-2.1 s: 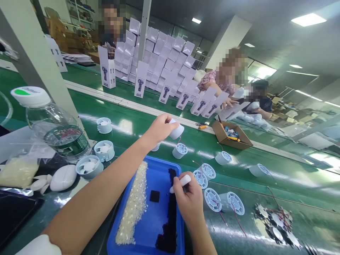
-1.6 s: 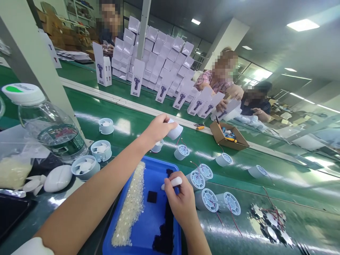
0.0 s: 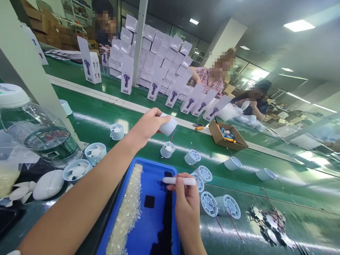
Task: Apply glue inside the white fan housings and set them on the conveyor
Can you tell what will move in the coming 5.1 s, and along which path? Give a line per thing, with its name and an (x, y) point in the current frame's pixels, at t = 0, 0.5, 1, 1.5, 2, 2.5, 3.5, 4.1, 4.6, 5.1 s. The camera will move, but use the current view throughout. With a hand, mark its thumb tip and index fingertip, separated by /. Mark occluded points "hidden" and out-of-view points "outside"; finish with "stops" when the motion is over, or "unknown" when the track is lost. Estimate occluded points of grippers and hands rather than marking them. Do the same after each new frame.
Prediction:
white glue pen: (178, 181) (171, 176) (194, 183) (201, 176) (202, 179) (189, 181) (172, 183) (161, 185) (171, 173) (157, 191)
white round fan housing: (167, 125) (169, 126) (170, 130) (181, 145) (186, 147) (194, 163) (204, 157) stops
white round fan housing: (167, 149) (167, 149) (167, 149) (167, 149) (167, 149) (167, 149) (167, 149) (207, 130) (168, 117) (170, 125)
left hand: (171, 117)/(163, 120) (173, 117)/(165, 121) (174, 118)/(166, 124) (193, 137)/(184, 140) (199, 141)/(187, 143) (208, 142)/(188, 157) (188, 158)/(191, 150) (199, 124)/(192, 124) (167, 107)/(158, 112) (175, 115)/(168, 121)
right hand: (180, 178)/(177, 177) (169, 175)/(168, 171) (194, 186)/(195, 179) (200, 179)/(202, 172) (200, 180)/(198, 171) (190, 181)/(177, 187) (168, 182)/(168, 183) (157, 185)/(157, 189) (171, 170)/(168, 172) (155, 191)/(154, 192)

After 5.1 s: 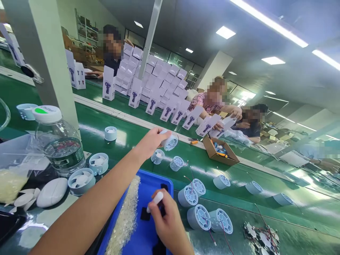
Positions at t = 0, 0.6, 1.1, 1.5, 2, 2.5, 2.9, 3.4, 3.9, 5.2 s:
white glue pen: (155, 201) (196, 184) (190, 184) (186, 183) (179, 187) (159, 191) (159, 189) (169, 185) (167, 196) (184, 181)
white round fan housing: (169, 140) (186, 156) (190, 156) (201, 167) (197, 166) (194, 165) stops
white round fan housing: (157, 157) (157, 157) (157, 157) (157, 157) (157, 157) (176, 152) (171, 143) (163, 139) (163, 139) (196, 165)
left hand: (173, 132)/(167, 136) (187, 149)/(178, 151) (191, 151)/(182, 156) (197, 155)/(187, 162) (165, 161)/(167, 153) (176, 150)/(173, 150) (172, 137)/(166, 139) (167, 133)/(162, 135) (171, 134)/(165, 136) (195, 148)/(181, 158)
right hand: (154, 200)/(152, 202) (195, 186)/(196, 183) (188, 185)/(184, 182) (190, 190)/(175, 185) (178, 185)/(177, 185) (160, 184)/(157, 190) (160, 185)/(158, 191) (169, 183)/(166, 184) (163, 192)/(161, 194) (183, 188)/(174, 182)

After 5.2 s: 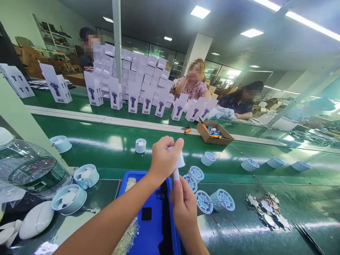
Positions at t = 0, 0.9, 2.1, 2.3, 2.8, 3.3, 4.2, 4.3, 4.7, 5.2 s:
white glue pen: (176, 174) (155, 183) (158, 188) (154, 191) (156, 190) (155, 193) (156, 188) (160, 187) (155, 190) (152, 191)
white round fan housing: (140, 145) (148, 146) (149, 134) (149, 135) (150, 135) (151, 136) (153, 137) stops
left hand: (180, 139)/(167, 152) (143, 152)/(146, 145) (148, 128)/(145, 130) (149, 129)/(146, 131) (149, 129)/(145, 132) (150, 130)/(146, 133) (152, 131)/(148, 134) stops
right hand: (176, 181)/(167, 177) (155, 183)/(154, 181) (156, 185)/(155, 188) (152, 188)/(151, 190) (153, 188)/(153, 191) (151, 190)/(151, 196) (153, 187)/(153, 191) (158, 184)/(157, 187) (154, 189)/(153, 190) (150, 190)/(150, 193)

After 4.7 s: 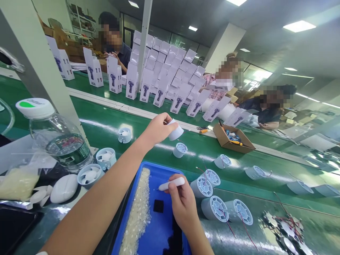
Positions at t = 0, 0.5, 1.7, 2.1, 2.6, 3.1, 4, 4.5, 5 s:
white glue pen: (172, 184) (168, 185) (179, 187) (200, 180) (208, 177) (211, 178) (187, 178) (181, 179) (167, 193)
white round fan housing: (175, 130) (176, 132) (175, 133) (181, 140) (189, 143) (191, 144) (177, 133) (174, 132) (175, 135)
left hand: (177, 124)/(171, 126) (178, 125)/(172, 127) (178, 122)/(172, 125) (188, 130)/(181, 136) (196, 135)/(187, 141) (199, 134)/(189, 140) (184, 125)/(175, 130) (179, 124)/(173, 129) (179, 127)/(173, 132)
right hand: (171, 183)/(168, 183) (167, 183)/(166, 186) (174, 185)/(172, 188) (202, 185)/(197, 177) (210, 180)/(208, 174) (214, 180)/(211, 174) (189, 175)/(183, 175) (181, 177)/(176, 178) (167, 192)/(165, 193)

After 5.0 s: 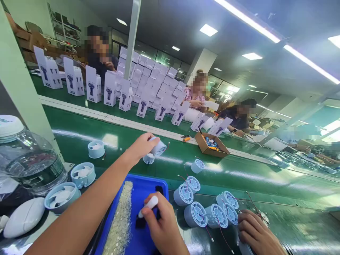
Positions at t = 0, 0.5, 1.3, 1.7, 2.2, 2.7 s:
white glue pen: (148, 207) (188, 186) (160, 195) (152, 194) (156, 194) (159, 203)
white round fan housing: (157, 147) (170, 155) (156, 146) stops
left hand: (160, 138)/(156, 143) (176, 147)/(167, 151) (161, 139)/(155, 142) stops
right hand: (148, 205)/(147, 207) (189, 189)/(188, 184) (159, 192)/(157, 196) (150, 196)/(150, 201) (154, 192)/(152, 197) (151, 202)/(150, 205)

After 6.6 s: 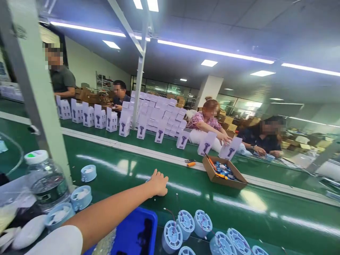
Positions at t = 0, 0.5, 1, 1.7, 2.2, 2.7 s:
white glue pen: hidden hidden (126, 228) (133, 212) (136, 213) (147, 226)
white round fan housing: (151, 181) (131, 184) (83, 217) outside stops
white round fan housing: hidden hidden hidden (109, 166) (104, 227) (119, 196)
left hand: (168, 191)/(166, 181) (140, 186)/(139, 178) unknown

